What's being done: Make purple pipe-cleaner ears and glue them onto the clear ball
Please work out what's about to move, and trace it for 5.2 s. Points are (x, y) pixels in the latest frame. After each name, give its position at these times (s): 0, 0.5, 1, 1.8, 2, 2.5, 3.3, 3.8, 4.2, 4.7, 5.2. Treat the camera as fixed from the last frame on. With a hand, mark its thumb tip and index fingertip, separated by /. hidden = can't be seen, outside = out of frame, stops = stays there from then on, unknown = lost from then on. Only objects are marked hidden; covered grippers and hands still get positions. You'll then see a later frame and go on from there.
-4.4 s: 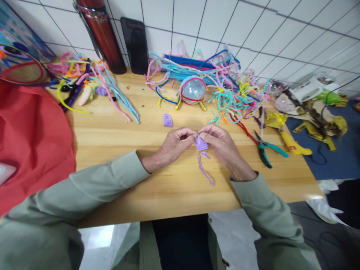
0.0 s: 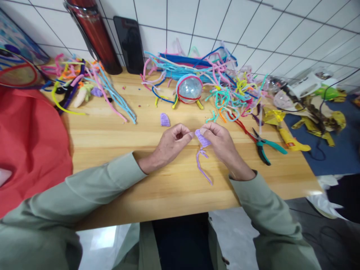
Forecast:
purple pipe-cleaner ear: (202, 138) (200, 141) (200, 141) (197, 141) (197, 141) (197, 140) (197, 137) (201, 137) (204, 139) (199, 134) (195, 136)
left hand: (194, 135)/(188, 139) (199, 136)/(195, 141) (196, 136)/(195, 141) (195, 136)/(190, 141) (194, 136)/(189, 142) (194, 135)/(190, 141) (199, 137)/(193, 139) (200, 137)/(195, 134) (199, 133)/(194, 136) (195, 127)/(189, 134) (195, 130)/(188, 136)
right hand: (198, 131)/(201, 134) (196, 132)/(198, 136) (194, 133)/(197, 134) (195, 134)/(192, 136) (196, 134)/(190, 136) (197, 133)/(193, 135) (197, 134)/(195, 133) (198, 131)/(201, 127) (197, 130)/(196, 131) (196, 132)/(197, 135) (193, 134)/(195, 137)

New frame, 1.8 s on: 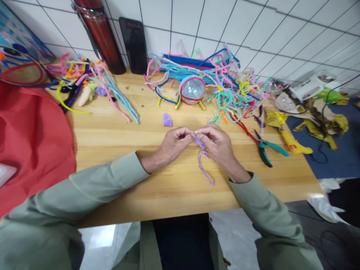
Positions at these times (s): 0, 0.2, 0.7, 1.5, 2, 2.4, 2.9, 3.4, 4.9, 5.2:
purple pipe-cleaner ear: (200, 142) (199, 142) (200, 140) (199, 138) (204, 138) (207, 140) (201, 134) (197, 136) (200, 136) (199, 133)
left hand: (197, 137)/(192, 141) (196, 137)/(191, 142) (197, 136)/(192, 141) (202, 138)/(195, 139) (202, 138)/(198, 134) (202, 134)/(196, 137) (198, 127)/(192, 135) (198, 130)/(190, 136) (202, 131)/(194, 138) (201, 132)/(193, 138)
right hand: (197, 135)/(194, 136) (198, 135)/(193, 137) (200, 134)/(196, 136) (199, 134)/(197, 134) (201, 132)/(204, 128) (200, 130)/(199, 131) (199, 132)/(200, 135) (195, 134)/(198, 138) (200, 128)/(201, 134) (205, 124)/(203, 132)

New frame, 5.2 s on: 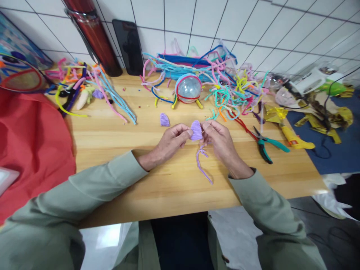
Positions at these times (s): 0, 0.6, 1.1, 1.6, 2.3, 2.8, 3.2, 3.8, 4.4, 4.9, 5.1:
purple pipe-cleaner ear: (196, 131) (170, 116) (173, 115) (186, 119) (186, 120) (183, 121) (186, 125) (187, 126) stops
purple pipe-cleaner ear: (164, 120) hidden hidden (164, 119) (182, 123) (181, 122) (184, 127) stops
left hand: (196, 130)/(190, 137) (175, 121)/(169, 129) (176, 120)/(171, 130) (169, 121)/(159, 119) (183, 125)/(181, 129) (180, 119)/(179, 125) (185, 124)/(184, 126) (185, 123)/(183, 126) (185, 126)/(187, 124) stops
right hand: (201, 123)/(200, 131) (202, 125)/(201, 128) (179, 119)/(180, 120) (183, 121)/(188, 121) (188, 124)/(192, 124) (185, 130)/(184, 126) (184, 135)/(185, 128) (183, 135)/(179, 116) stops

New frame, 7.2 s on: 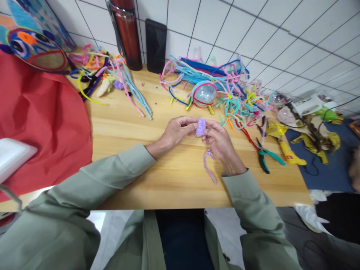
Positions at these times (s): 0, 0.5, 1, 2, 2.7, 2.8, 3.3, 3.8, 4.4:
purple pipe-cleaner ear: (201, 127) (201, 129) (202, 128) (196, 129) (181, 119) stops
purple pipe-cleaner ear: (199, 129) (199, 130) (200, 130) (193, 131) (175, 118) stops
blue and yellow pipe cleaner: (175, 98) (175, 98) (175, 98) (175, 98) (175, 98) (175, 98) (174, 94) (173, 80) (174, 97)
left hand: (202, 126)/(201, 123) (202, 127)/(199, 125) (205, 130)/(200, 125) (196, 135)/(199, 125) (162, 101)/(161, 109) (161, 98)/(161, 101) (169, 90)/(168, 95) (172, 92)/(169, 90) (177, 99)/(177, 103)
right hand: (203, 131)/(201, 123) (202, 133)/(199, 125) (201, 132)/(198, 124) (198, 129)/(196, 128) (224, 130)/(221, 128) (223, 130)/(220, 129) (221, 132)/(217, 132) (236, 128)/(231, 128) (211, 149)/(209, 142)

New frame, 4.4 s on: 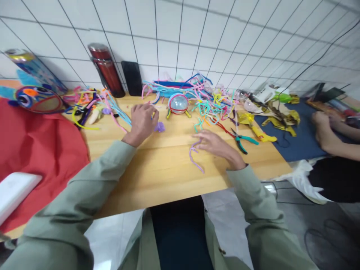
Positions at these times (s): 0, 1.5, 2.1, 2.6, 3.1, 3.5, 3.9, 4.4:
clear ball with red and blue trim: (178, 103) (178, 103) (178, 103) (178, 103) (179, 105) (176, 122) (176, 124) (176, 117)
left hand: (156, 112)/(157, 115) (166, 137)/(166, 126) (171, 142)/(168, 128) (170, 111)/(165, 99) (175, 110)/(175, 101) (171, 128)/(171, 118) (165, 126)/(163, 119) (157, 117)/(159, 114)
right hand: (194, 146)/(191, 140) (196, 129)/(193, 125) (198, 129)/(195, 125) (192, 106)/(192, 103) (186, 105)/(186, 102) (184, 122)/(184, 118) (190, 122)/(189, 119) (190, 125)/(189, 123)

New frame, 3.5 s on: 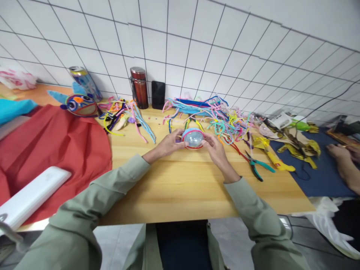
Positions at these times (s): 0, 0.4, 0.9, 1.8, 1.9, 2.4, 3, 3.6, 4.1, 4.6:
purple pipe-cleaner ear: (182, 143) (182, 143) (182, 143) (182, 143) (182, 143) (182, 143) (184, 145) (187, 147) (207, 135) (202, 139)
purple pipe-cleaner ear: (176, 142) (176, 142) (176, 142) (176, 142) (176, 142) (176, 142) (180, 144) (184, 147) (200, 137) (195, 140)
clear ball with red and blue trim: (193, 138) (193, 140) (193, 133) (194, 138) (194, 140) (183, 125) (171, 145) (169, 147) (185, 146) (186, 147)
left hand: (189, 144)/(189, 134) (183, 142)/(181, 133) (176, 132)/(177, 128) (192, 140)/(193, 132) (192, 145)/(194, 134) (184, 128)/(182, 112) (171, 151)/(170, 132) (171, 153)/(170, 135) (185, 153)/(183, 134) (187, 155)/(185, 136)
right hand: (201, 140)/(200, 135) (207, 141)/(205, 137) (206, 144)/(204, 140) (210, 142)/(204, 138) (207, 143)/(203, 139) (202, 143)/(201, 141) (183, 147)/(182, 143) (187, 150)/(188, 145) (202, 137)/(204, 137) (197, 140)/(199, 142)

